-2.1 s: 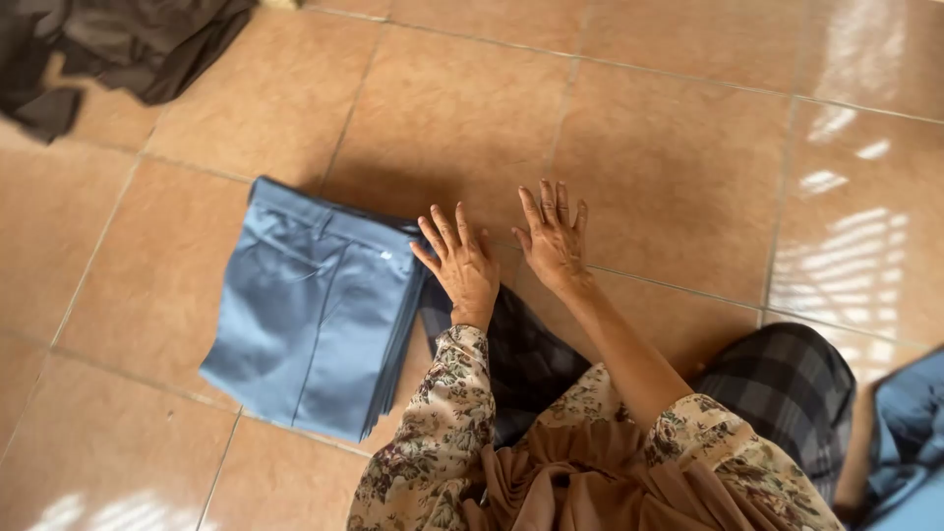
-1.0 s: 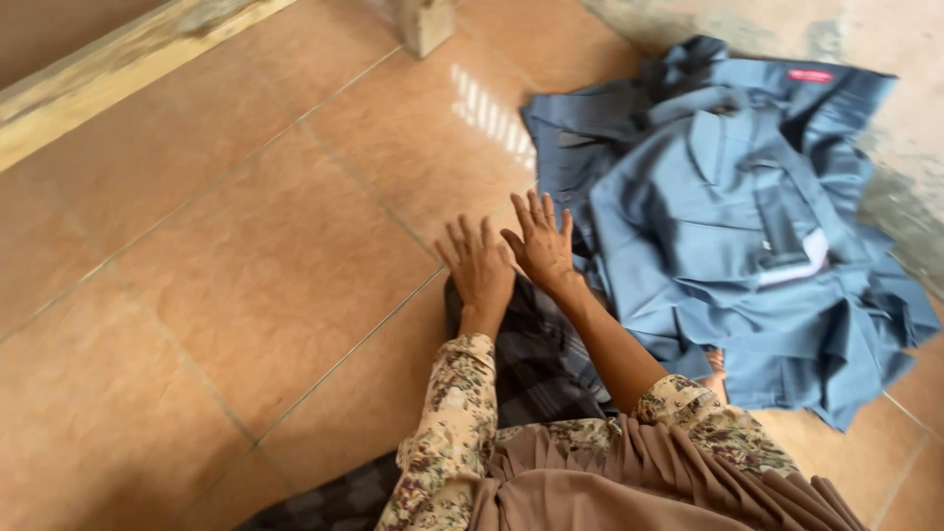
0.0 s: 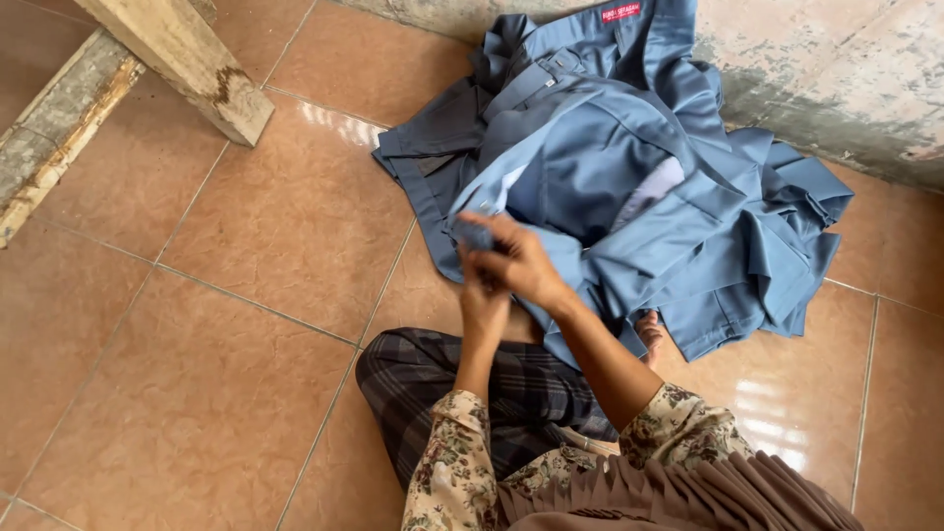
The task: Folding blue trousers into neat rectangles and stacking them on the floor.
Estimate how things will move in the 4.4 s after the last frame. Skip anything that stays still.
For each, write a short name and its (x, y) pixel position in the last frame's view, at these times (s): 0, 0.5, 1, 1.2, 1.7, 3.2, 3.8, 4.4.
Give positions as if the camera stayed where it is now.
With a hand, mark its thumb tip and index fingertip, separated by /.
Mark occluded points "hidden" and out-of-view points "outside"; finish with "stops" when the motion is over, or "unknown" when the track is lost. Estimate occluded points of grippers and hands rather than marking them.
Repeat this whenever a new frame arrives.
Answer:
blue trousers: (597, 207) (521, 231) (521, 236) (516, 242) (519, 268) (310, 384) (269, 462) (280, 455)
left hand: (520, 273)/(467, 242) (434, 285)/(428, 287) (415, 292)/(433, 280) (410, 295)/(435, 281) (385, 320)/(421, 293) outside outside outside
right hand: (467, 262)/(460, 219) (594, 245)/(651, 222) (585, 255)/(631, 241) (587, 242)/(634, 220) (417, 323)/(390, 300) (313, 499)/(258, 518) (272, 456)/(268, 457) (345, 498)/(316, 481)

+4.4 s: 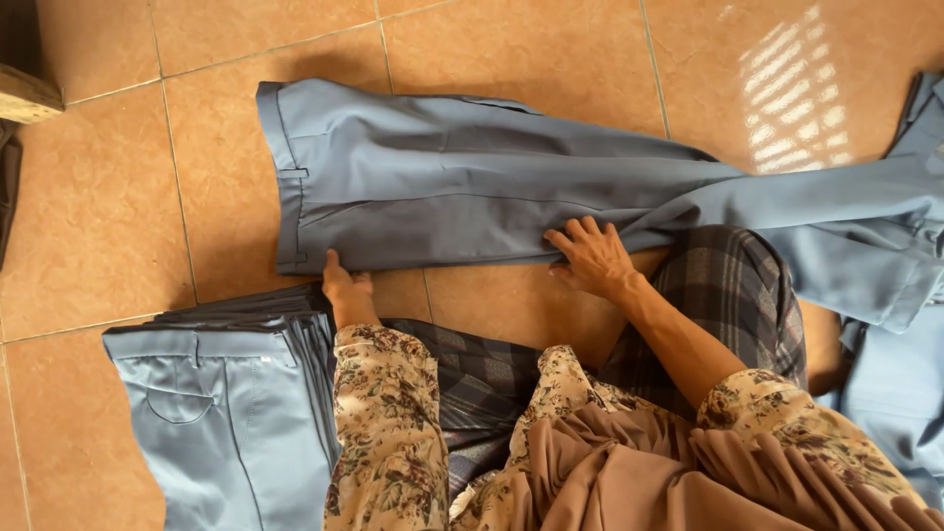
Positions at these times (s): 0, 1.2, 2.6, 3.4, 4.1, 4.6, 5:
blue trousers: (546, 189) (471, 207) (426, 186) (421, 189) (432, 197) (431, 194) (428, 205)
left hand: (326, 247)/(333, 268) (318, 257)/(327, 273) (317, 215)/(344, 212) (323, 265)/(341, 267) (333, 253)/(349, 266) (329, 245)/(351, 264) (319, 261)/(341, 272)
right hand: (555, 270)/(553, 237) (575, 237)/(572, 236) (613, 220)/(615, 230) (601, 136)/(608, 132) (604, 123)/(619, 107) (565, 127)/(575, 112) (628, 237)/(652, 183)

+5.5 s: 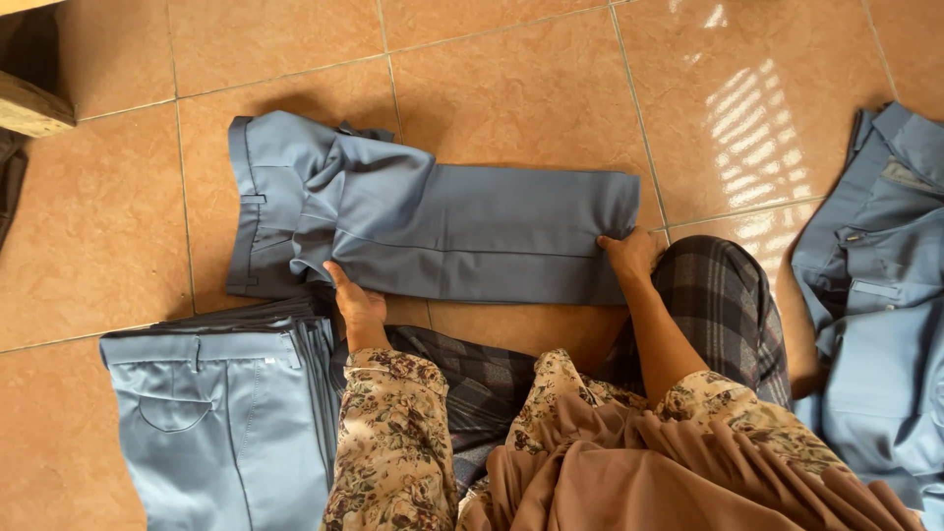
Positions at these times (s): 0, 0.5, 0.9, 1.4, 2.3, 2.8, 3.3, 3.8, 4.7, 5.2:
blue trousers: (428, 224) (466, 213) (489, 203) (505, 196) (506, 197) (462, 198) (454, 201) (535, 187) (513, 203) (508, 215)
left hand: (323, 259)/(343, 275) (419, 264)/(436, 299) (528, 275)/(531, 258) (543, 253)/(543, 253) (653, 253)/(651, 232) (474, 234)/(455, 228) (464, 238)/(455, 205) (546, 253)/(537, 224) (442, 265)/(421, 272) (450, 283)/(417, 283)
right hand: (602, 238)/(633, 234) (680, 188)/(704, 171) (736, 142)/(739, 122) (745, 154)/(744, 142) (708, 86)/(738, 30) (580, 187)/(585, 158) (635, 200)/(651, 184) (696, 148)/(699, 108) (546, 312)/(549, 266) (560, 307)/(553, 256)

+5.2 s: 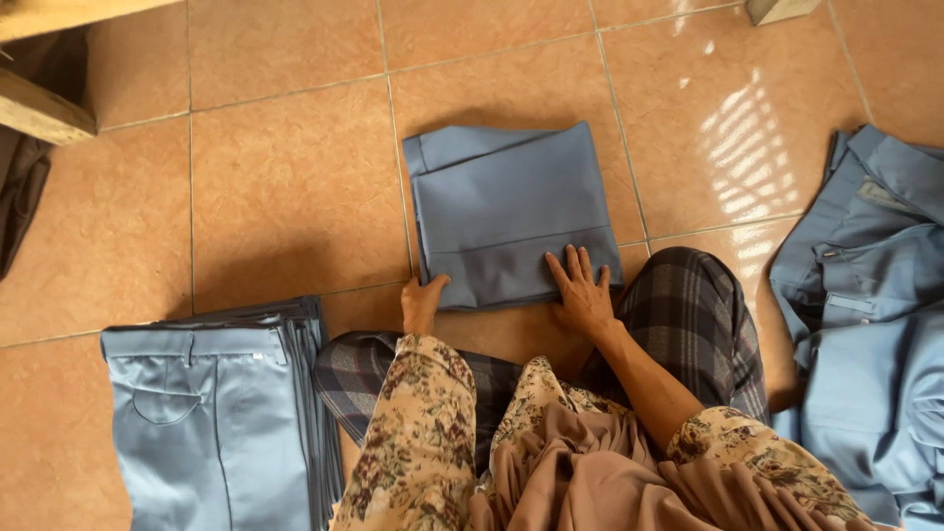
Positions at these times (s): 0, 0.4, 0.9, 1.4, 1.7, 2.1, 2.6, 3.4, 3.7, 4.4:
blue trousers: (510, 217) (463, 246) (503, 214) (503, 207) (512, 205) (510, 198) (503, 203) (495, 196) (496, 194) (511, 211)
left hand: (451, 280)/(418, 280) (421, 289)/(414, 267) (474, 168)/(451, 158) (415, 261)/(412, 246) (420, 258)/(415, 275) (427, 255)/(415, 262) (416, 249)/(407, 259) (410, 214)/(396, 218) (409, 247)/(396, 243) (513, 277)/(493, 294)
right hand: (556, 306)/(551, 256) (561, 314)/(529, 269) (570, 279)/(590, 255) (586, 272)/(592, 274) (607, 261)/(603, 266) (610, 258)/(612, 262) (586, 256)/(595, 254) (578, 195)/(584, 191) (570, 271)/(595, 233) (558, 295)/(576, 272)

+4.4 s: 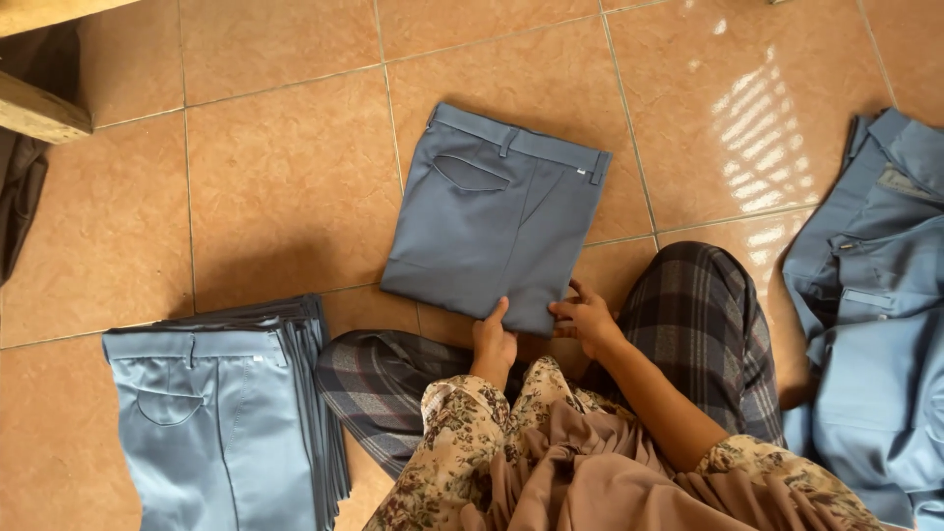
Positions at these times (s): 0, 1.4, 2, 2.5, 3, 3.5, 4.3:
blue trousers: (499, 221) (194, 460) (201, 466) (176, 468) (176, 468) (176, 468) hidden
left hand: (504, 288)/(485, 303) outside outside (246, 433)/(202, 431) (312, 315)/(270, 297) (436, 242)/(403, 215) (831, 207)/(839, 161)
right hand: (550, 305)/(567, 278) (279, 367)/(302, 326) (292, 360)/(296, 316) (280, 396)/(240, 375) (346, 301)/(319, 265) (462, 241)/(458, 201) (837, 207)/(894, 173)

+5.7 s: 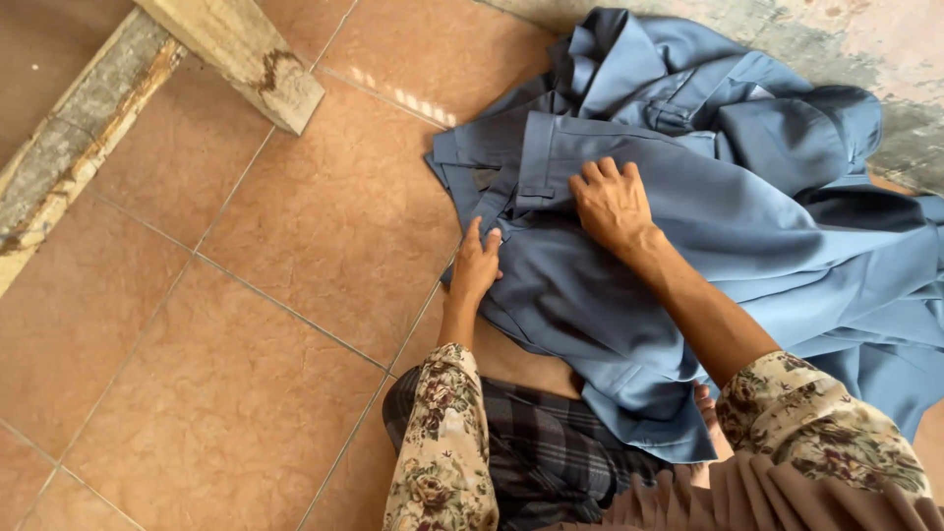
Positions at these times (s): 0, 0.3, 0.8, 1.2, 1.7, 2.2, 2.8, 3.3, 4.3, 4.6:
blue trousers: (701, 251) (659, 276) (554, 328) (562, 333) (490, 346) (420, 413) (338, 444) outside outside outside
left hand: (496, 236)/(480, 222) (457, 252)/(449, 242) (339, 345)/(330, 351) (361, 328)/(348, 340) (251, 332)/(178, 329) (133, 418)/(64, 437) outside outside outside outside
right hand: (581, 196)/(581, 187) (512, 206)/(517, 210) (412, 240)/(407, 246) (400, 406)/(398, 377) (466, 367)/(470, 356) (409, 460)/(419, 426) (335, 512)/(320, 505) outside (306, 483)/(312, 483) (207, 504)/(230, 497)

